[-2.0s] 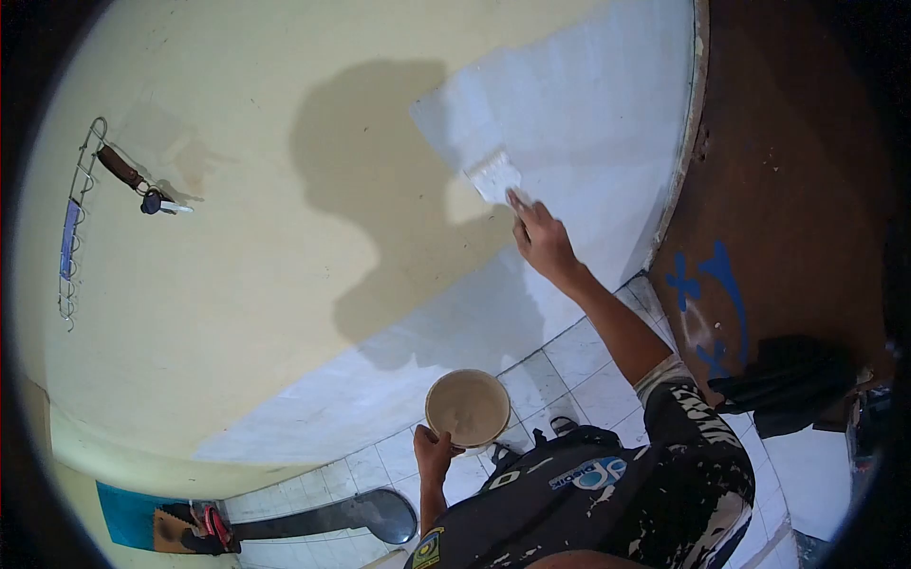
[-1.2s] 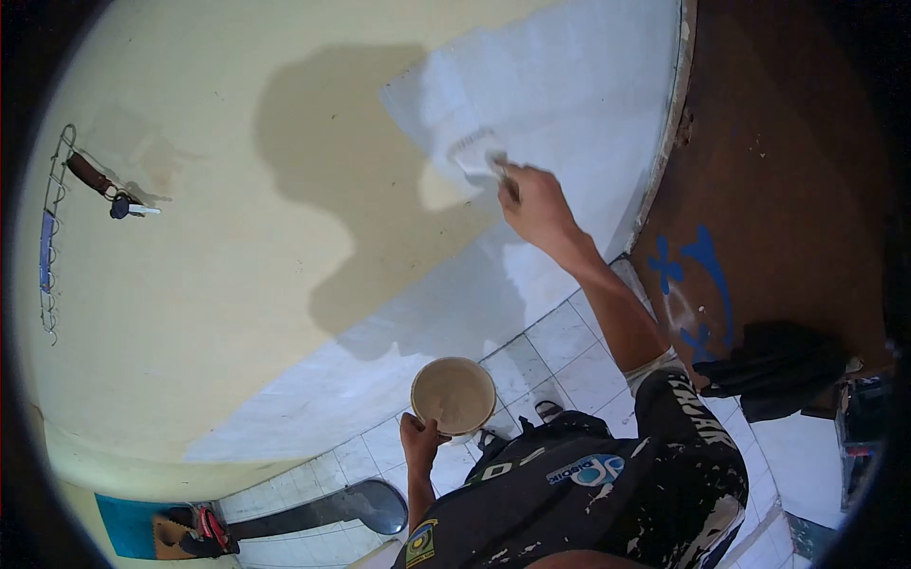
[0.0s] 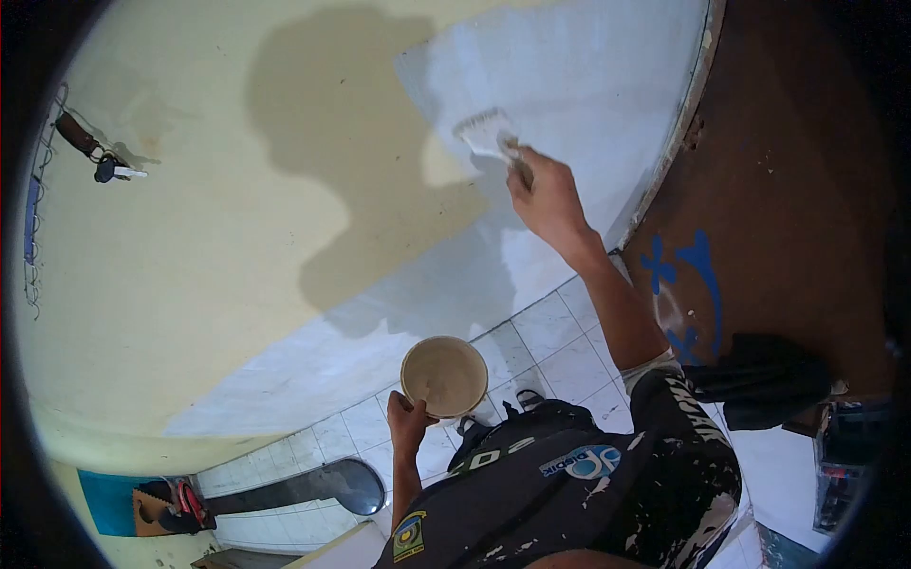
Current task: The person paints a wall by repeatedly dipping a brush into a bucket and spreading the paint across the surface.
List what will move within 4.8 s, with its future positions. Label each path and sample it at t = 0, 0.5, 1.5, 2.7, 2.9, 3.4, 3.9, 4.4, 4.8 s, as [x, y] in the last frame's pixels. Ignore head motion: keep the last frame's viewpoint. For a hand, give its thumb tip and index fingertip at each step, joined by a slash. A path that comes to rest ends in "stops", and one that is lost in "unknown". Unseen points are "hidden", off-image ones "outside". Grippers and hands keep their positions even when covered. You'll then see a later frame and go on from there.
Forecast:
white paint brush: [495, 139] [513, 239] [510, 143] [495, 202] [513, 241] [480, 137] [494, 192] [556, 182] [561, 69]
right hand: [515, 176]/[511, 155] [520, 270]/[520, 247] [522, 185]/[519, 155] [502, 237]/[500, 210] [515, 265]/[516, 247] [497, 160]/[489, 144] [501, 231]/[500, 201] [563, 194]/[566, 192] [575, 116]/[577, 94]

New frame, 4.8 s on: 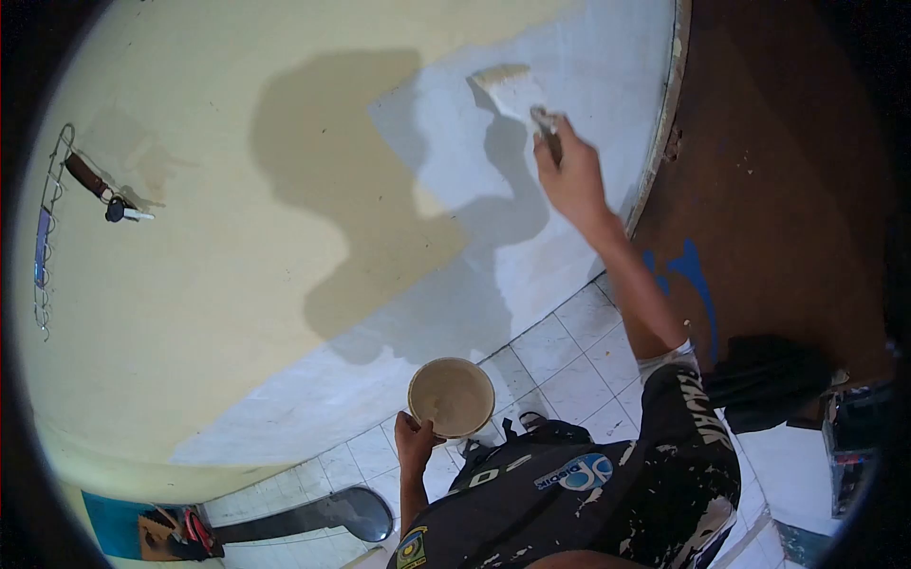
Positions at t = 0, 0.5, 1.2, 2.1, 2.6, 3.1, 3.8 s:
white paint brush: [522, 102] [534, 346] [436, 501] [422, 533] [435, 531] [440, 524] [423, 524]
small white paint bucket: [451, 398] [448, 426] [412, 512] [399, 543] [399, 531] stops
left hand: [428, 421]/[418, 425] [429, 445]/[417, 450] [407, 524]/[395, 520] [397, 553]/[387, 549] [395, 547]/[387, 544] [394, 542]/[387, 541] [388, 541]/[381, 542]
right hand: [538, 146]/[540, 124] [543, 362]/[544, 357] [453, 506]/[443, 499] [430, 532]/[432, 528] [453, 534]/[452, 532] [464, 527]/[463, 536] [449, 528]/[441, 538]

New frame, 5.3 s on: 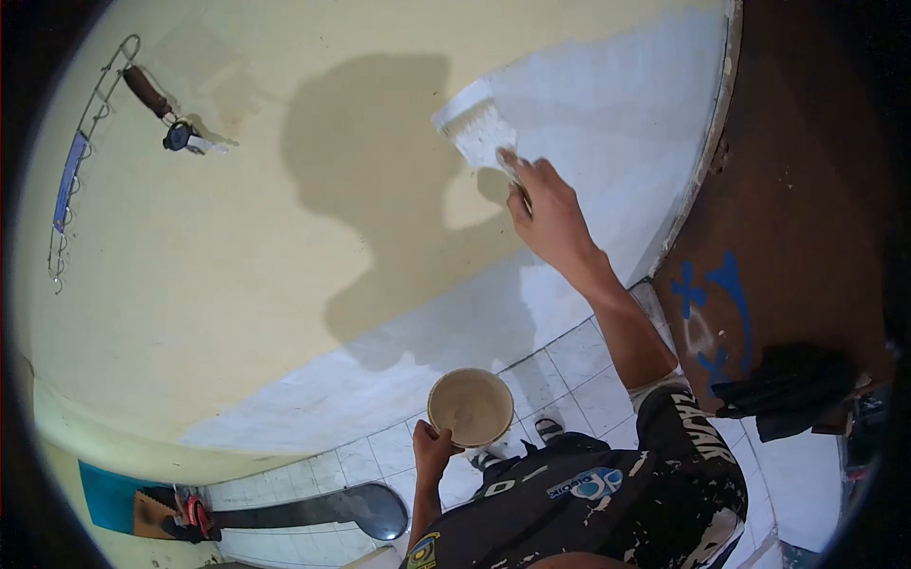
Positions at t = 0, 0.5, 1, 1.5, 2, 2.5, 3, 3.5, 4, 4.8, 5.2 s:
white paint brush: [488, 139] [483, 141] [525, 227] [495, 165] [540, 259] [511, 165] [553, 273] [542, 162] [563, 278] [508, 210] [527, 285]
small white paint bucket: [470, 408] [467, 402] [472, 401] [469, 404] [468, 407] [478, 399] [472, 399] [482, 391] [477, 395] [481, 391] [472, 398]
left hand: [447, 430]/[437, 434] [442, 424]/[432, 427] [445, 422]/[435, 424] [446, 424]/[435, 427] [446, 425]/[434, 429] [451, 417]/[441, 419] [448, 417]/[436, 419] [456, 408]/[444, 411] [450, 413]/[438, 414] stops
right hand: [519, 191]/[506, 155] [506, 192]/[496, 153] [538, 255]/[534, 231] [515, 214]/[510, 177] [549, 281]/[549, 264] [530, 211]/[523, 179] [558, 293]/[559, 281] [564, 202]/[559, 177] [571, 296]/[570, 283] [518, 252]/[517, 222] [532, 307]/[533, 293]

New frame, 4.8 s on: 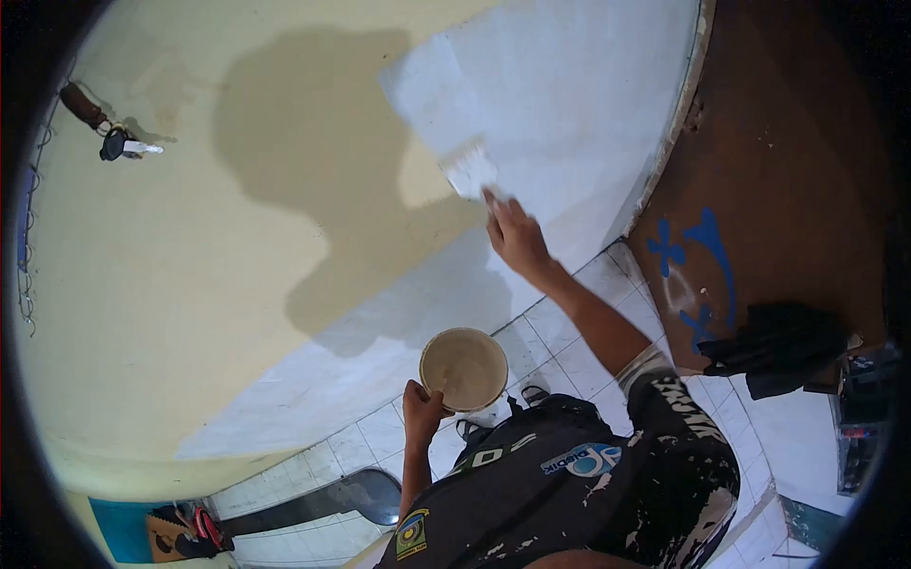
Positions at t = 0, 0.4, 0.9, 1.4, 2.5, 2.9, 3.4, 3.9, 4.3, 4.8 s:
white paint brush: [475, 176] [501, 254] [441, 113] [498, 251] [486, 242] [474, 212] [434, 127] [498, 129] [491, 137] [522, 186]
small white paint bucket: [464, 370] [455, 377] [454, 376] [445, 382] [450, 382] [447, 384] [449, 381] [446, 381] [455, 379] [459, 380]
left hand: [438, 393]/[426, 397] [434, 399]/[423, 403] [431, 398]/[420, 401] [425, 404]/[414, 408] [430, 403]/[419, 408] [425, 407]/[414, 412] [426, 404]/[415, 409] [425, 402]/[415, 406] [432, 401]/[421, 406] [434, 401]/[423, 406]
right hand: [490, 221]/[486, 189] [509, 277]/[508, 261] [467, 168]/[462, 138] [507, 278]/[506, 256] [495, 273]/[493, 247] [487, 227]/[486, 216] [456, 182]/[449, 139] [533, 176]/[526, 142] [508, 181]/[504, 149] [535, 204]/[532, 194]

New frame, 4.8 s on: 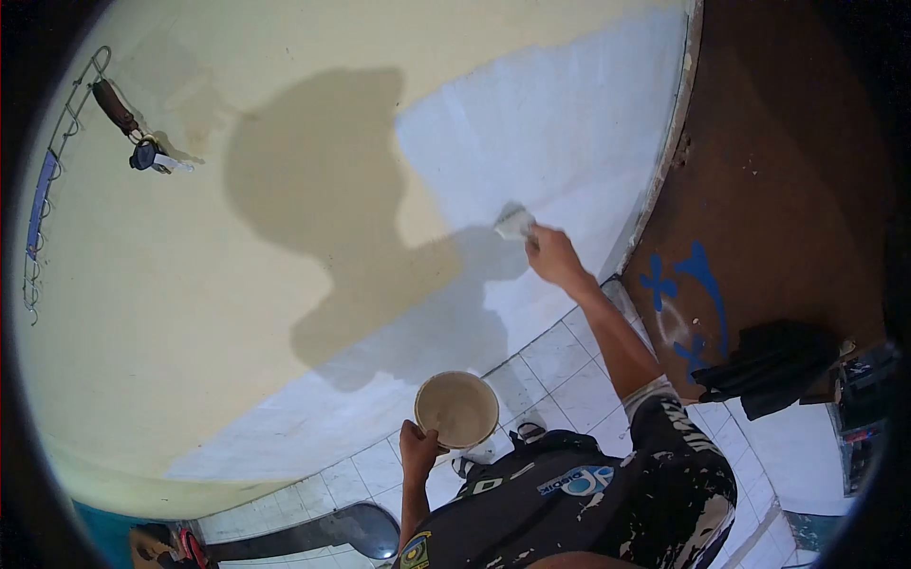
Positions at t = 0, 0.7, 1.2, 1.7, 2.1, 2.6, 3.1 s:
white paint brush: [518, 226] [505, 212] [525, 199] [512, 164] [512, 311] [456, 484] [446, 514]
small white paint bucket: [457, 411] [459, 404] [461, 399] [464, 395] [458, 419] [434, 485] [417, 525]
left hand: [432, 431]/[422, 436] [435, 425]/[425, 429] [435, 419]/[425, 424] [440, 417]/[429, 422] [435, 436]/[422, 441] [425, 498]/[413, 494] [413, 534]/[401, 530]
right hand: [531, 243]/[527, 234] [518, 250]/[514, 225] [539, 217]/[537, 202] [525, 201]/[524, 176] [530, 329]/[530, 324] [479, 492]/[468, 482] [456, 518]/[453, 514]

